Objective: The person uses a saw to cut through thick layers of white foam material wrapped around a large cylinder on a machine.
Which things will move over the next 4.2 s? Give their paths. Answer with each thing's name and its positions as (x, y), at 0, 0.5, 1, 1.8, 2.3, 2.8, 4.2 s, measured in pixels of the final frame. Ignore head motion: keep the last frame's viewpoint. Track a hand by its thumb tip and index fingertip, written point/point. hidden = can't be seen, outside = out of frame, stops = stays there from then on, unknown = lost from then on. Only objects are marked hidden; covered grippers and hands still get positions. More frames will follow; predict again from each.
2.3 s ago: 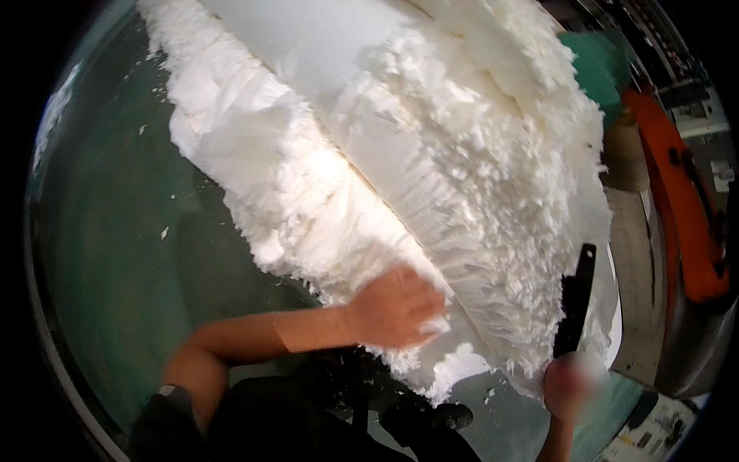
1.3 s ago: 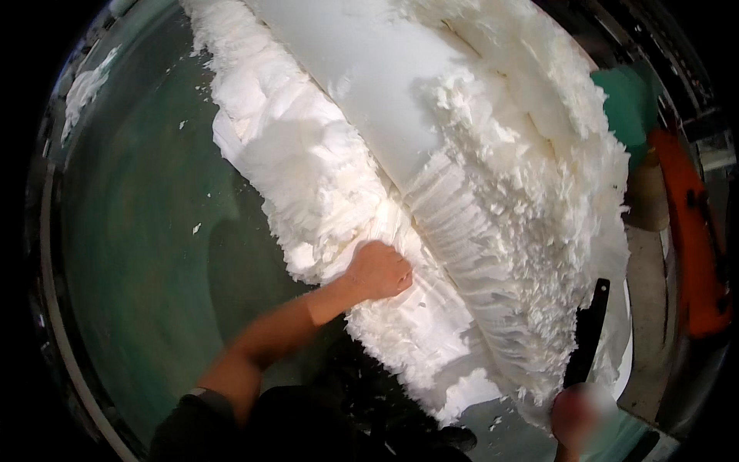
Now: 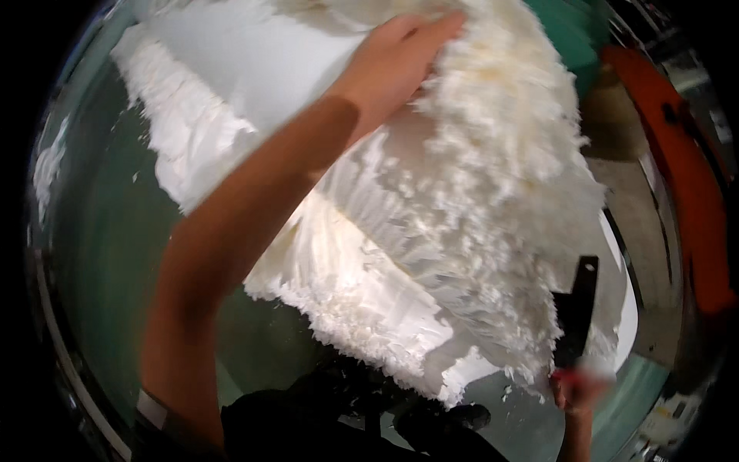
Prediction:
hand saw with red handle: (574, 335) (534, 335) (481, 307) (531, 238) (629, 208) (618, 260) (564, 392)
white foam layers: (433, 191) (456, 206) (485, 209) (504, 207) (492, 215) (543, 268) (426, 227)
left hand: (458, 20)/(452, 42) (513, 193)/(478, 215) (569, 133)/(547, 150) (591, 75)/(583, 88) (579, 66)/(576, 71) (521, 217)/(530, 198) (543, 385)/(543, 381)
right hand: (557, 386)/(571, 373) (527, 396)/(546, 392) (514, 371)/(537, 365) (560, 342)/(573, 330) (632, 264)/(627, 274) (620, 348)/(626, 332) (579, 407)/(587, 411)

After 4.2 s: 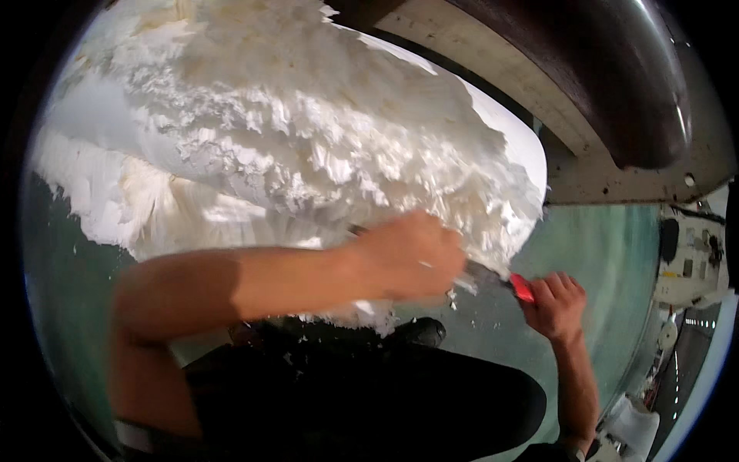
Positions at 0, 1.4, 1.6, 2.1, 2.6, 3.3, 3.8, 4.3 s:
hand saw with red handle: (479, 273) (150, 165) (139, 120) (153, 112) (371, 179) (364, 182) (187, 122) (440, 225)
left hand: (431, 266)/(431, 262) (114, 157)/(106, 156) (136, 127)/(123, 113) (160, 118)/(144, 111) (353, 206)/(347, 208) (357, 206)/(353, 203) (170, 134)/(153, 118) (431, 242)/(426, 237)
right hand: (524, 290)/(536, 292) (200, 184)/(209, 183) (175, 138)/(188, 123) (196, 132)/(209, 119) (440, 253)/(449, 243) (417, 252)/(424, 236) (235, 146)/(254, 134) (477, 288)/(493, 287)

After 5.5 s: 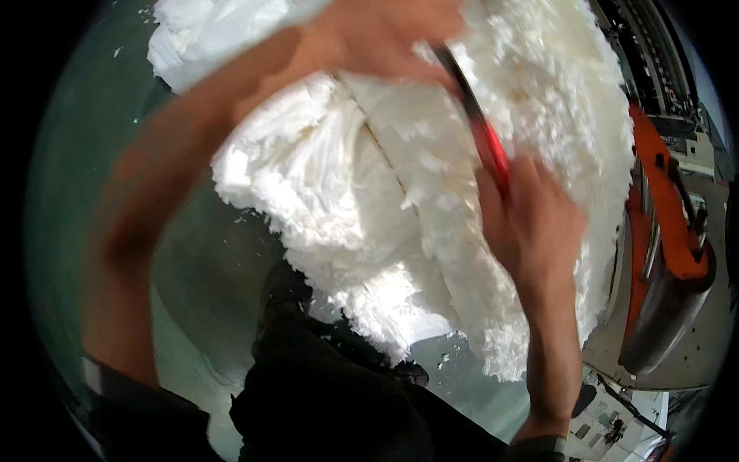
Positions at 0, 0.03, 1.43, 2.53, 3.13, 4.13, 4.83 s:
hand saw with red handle: (471, 106) (469, 84) (510, 321) (542, 132) (540, 158) (550, 163) (544, 142)
white foam layers: (433, 162) (433, 162) (433, 162) (407, 166) (434, 180) (423, 196) (408, 163)
left hand: (455, 94)/(458, 56) (453, 74)/(448, 37) (518, 337)/(511, 334) (380, 225)/(367, 209) (456, 249)/(456, 231) (372, 282)/(390, 261) (374, 215)/(376, 194)
right hand: (496, 185)/(515, 190) (493, 158)/(513, 165) (507, 372)/(515, 371) (541, 221)/(535, 224) (562, 228)/(545, 228) (567, 228)/(547, 221) (582, 233)/(556, 227)

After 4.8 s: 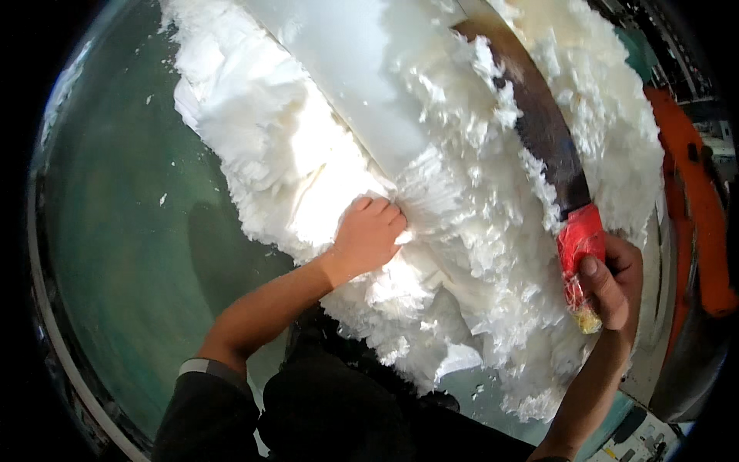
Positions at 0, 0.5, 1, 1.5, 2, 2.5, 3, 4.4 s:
hand saw with red handle: (548, 156) (553, 147) (654, 152) (653, 153) (627, 237) (630, 242) (628, 243) (617, 243)
white foam layers: (433, 191) (463, 186) (481, 206) (498, 219) (498, 241) (485, 248) (493, 259) (512, 281)
left hand: (398, 245)/(399, 225) (486, 117)/(458, 146) (615, 88)/(616, 103) (619, 73)/(620, 89) (495, 332)/(512, 300) (473, 342)/(467, 342) (482, 364)/(492, 342) (490, 371)/(517, 342)
right hand: (595, 262)/(574, 254) (596, 265)/(572, 253) (645, 216)/(635, 213) (653, 207)/(646, 199) (616, 295)/(609, 282) (622, 296)/(612, 284) (621, 293)/(613, 282) (612, 281)/(607, 267)

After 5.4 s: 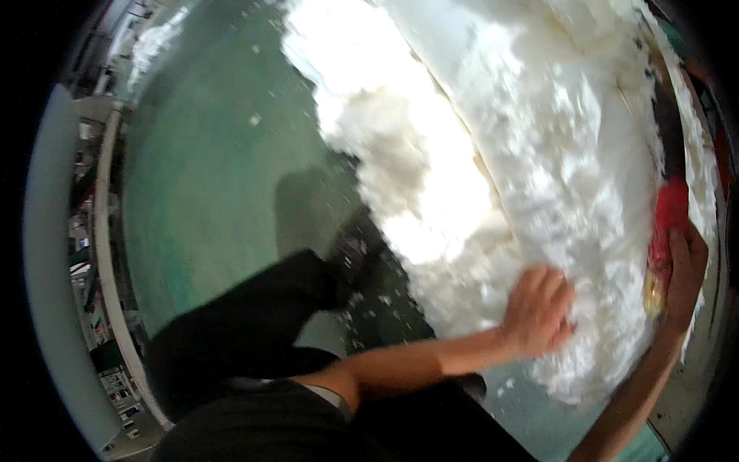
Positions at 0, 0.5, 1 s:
hand saw with red handle: (672, 162) (662, 140) (656, 142)
white foam layers: (525, 185) (506, 117) (516, 117)
left hand: (572, 319)/(565, 293) (559, 308)/(560, 275) (541, 360)/(554, 321)

